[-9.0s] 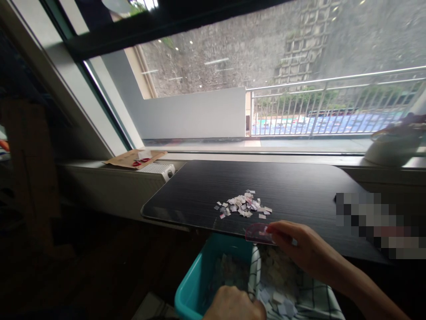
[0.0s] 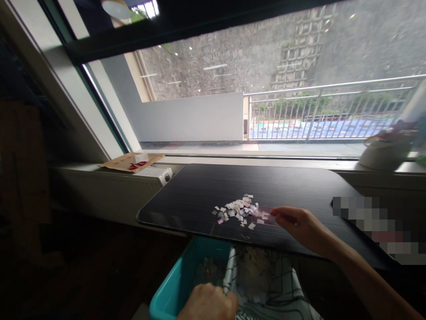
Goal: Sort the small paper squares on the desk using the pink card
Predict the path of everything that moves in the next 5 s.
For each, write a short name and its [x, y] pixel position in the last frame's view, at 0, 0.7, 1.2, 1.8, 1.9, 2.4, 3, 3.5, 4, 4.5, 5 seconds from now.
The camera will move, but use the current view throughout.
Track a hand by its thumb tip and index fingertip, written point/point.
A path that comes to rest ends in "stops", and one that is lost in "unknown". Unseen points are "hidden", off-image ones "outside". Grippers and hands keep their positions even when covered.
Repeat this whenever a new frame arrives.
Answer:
translucent pink card: [262, 213] [274, 217] [275, 218] [258, 220] [265, 214] [276, 231] [275, 238] [265, 214] [260, 223] [272, 229] [273, 223]
left hand: [226, 312]/[227, 311] outside/[227, 314] outside/[228, 312] [227, 316]/[229, 311] [228, 319]/[230, 312] [227, 318]/[230, 312] outside/[227, 313] [223, 316]/[229, 310] [221, 319]/[227, 311] outside/[228, 314] [223, 318]/[229, 312]
right hand: [275, 217]/[270, 218] [287, 218]/[282, 218] [286, 220]/[282, 221] [270, 220]/[264, 221] [276, 219]/[272, 219] [288, 231]/[283, 231] [287, 237]/[281, 239] [274, 217]/[270, 218] [273, 222]/[269, 224] [283, 227]/[278, 230] [286, 224]/[281, 225]

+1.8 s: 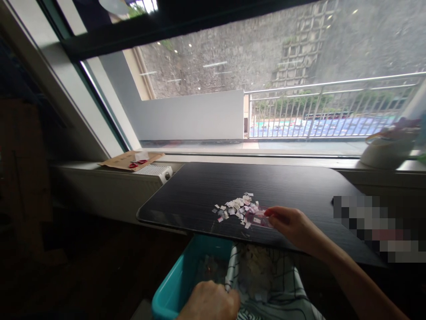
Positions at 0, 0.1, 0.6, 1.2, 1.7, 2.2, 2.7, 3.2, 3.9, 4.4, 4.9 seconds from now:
translucent pink card: [258, 218] [265, 212] [276, 229] [275, 236] [264, 212] [259, 220] [271, 227] [273, 221] [275, 213] [274, 225] [262, 211]
left hand: [227, 312]/[229, 307] [228, 315]/[230, 308] [226, 315]/[229, 309] outside/[227, 310] [223, 312]/[228, 307] [221, 315]/[227, 308] outside/[228, 310] [222, 314]/[229, 308] [226, 318]/[227, 307] [224, 311]/[228, 307] [227, 315]/[229, 308]
right hand: [269, 218]/[264, 219] [276, 217]/[271, 217] [288, 229]/[283, 229] [286, 235]/[281, 237] [274, 215]/[270, 216] [273, 220]/[269, 222] [283, 224]/[278, 228] [286, 222]/[281, 223] [287, 215]/[283, 215] [286, 225]/[281, 227] [273, 216]/[268, 215]

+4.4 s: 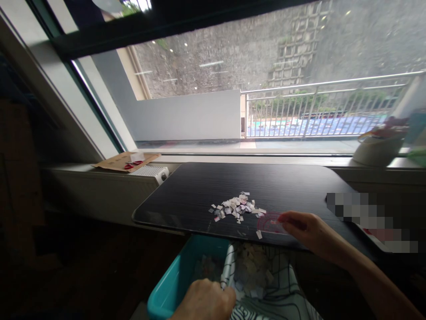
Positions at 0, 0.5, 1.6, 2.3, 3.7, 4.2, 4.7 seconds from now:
translucent pink card: [270, 223] [258, 210] [262, 224] [268, 232] [271, 214] stops
teal plastic bin: [191, 276] [192, 276] [187, 277] [186, 277] hidden [213, 276] [221, 277]
patterned fabric basket: [264, 284] [264, 280] [259, 279] [259, 280] hidden [285, 283] [293, 285]
left hand: [221, 309]/[225, 305] [224, 313]/[226, 306] [212, 312]/[222, 308] [210, 308]/[218, 311] unknown
right hand: [281, 223]/[277, 224] [269, 214]/[264, 214] [272, 223]/[268, 225] [278, 230]/[275, 233] [284, 215]/[278, 215] [289, 217]/[285, 218] [282, 217]/[278, 219]

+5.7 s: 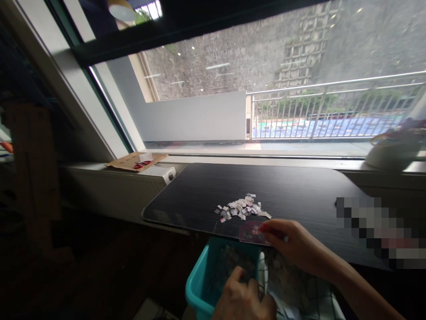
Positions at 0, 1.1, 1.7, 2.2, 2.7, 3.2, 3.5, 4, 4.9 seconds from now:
translucent pink card: [252, 233] [257, 225] [261, 225] [269, 216] [264, 214] [257, 217] [259, 218] [252, 227] [279, 233]
teal plastic bin: [224, 278] [216, 274] [215, 275] [202, 273] [189, 272] [192, 274] [191, 275] [214, 277] [194, 275]
patterned fabric basket: [298, 287] [287, 281] [286, 281] [273, 280] [260, 279] [264, 282] [263, 282] [286, 284] [266, 286]
white paper square: hidden hidden hidden hidden [261, 229] [261, 229] [261, 229] [261, 229] [265, 240]
left hand: [259, 297]/[260, 308] [245, 292]/[250, 307] [243, 299]/[244, 313] unknown
right hand: [266, 233]/[261, 235] [272, 227]/[267, 227] [274, 224]/[269, 225] [283, 217]/[278, 216] [275, 217]/[270, 218] [271, 220]/[265, 220] [271, 220]/[266, 221] [265, 226]/[259, 227] [291, 234]/[285, 236]

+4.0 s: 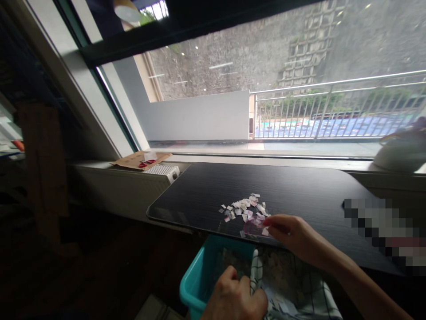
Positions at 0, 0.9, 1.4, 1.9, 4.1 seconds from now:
translucent pink card: [256, 227] [285, 233] [287, 235] [288, 227] [279, 209]
teal plastic bin: [219, 276] [199, 273] [197, 272] [199, 272] hidden
patterned fabric basket: [292, 285] [271, 286] [270, 287] [271, 287] hidden
white paper square: [266, 231] [270, 240] hidden hidden hidden
left hand: [256, 298]/[251, 307] [228, 297]/[230, 300] [229, 306]/[229, 302] [231, 305]/[231, 300] unknown
right hand: [270, 226]/[264, 227] [297, 235]/[291, 237] [301, 235]/[294, 236] [302, 229]/[295, 228] [288, 212]/[285, 216]

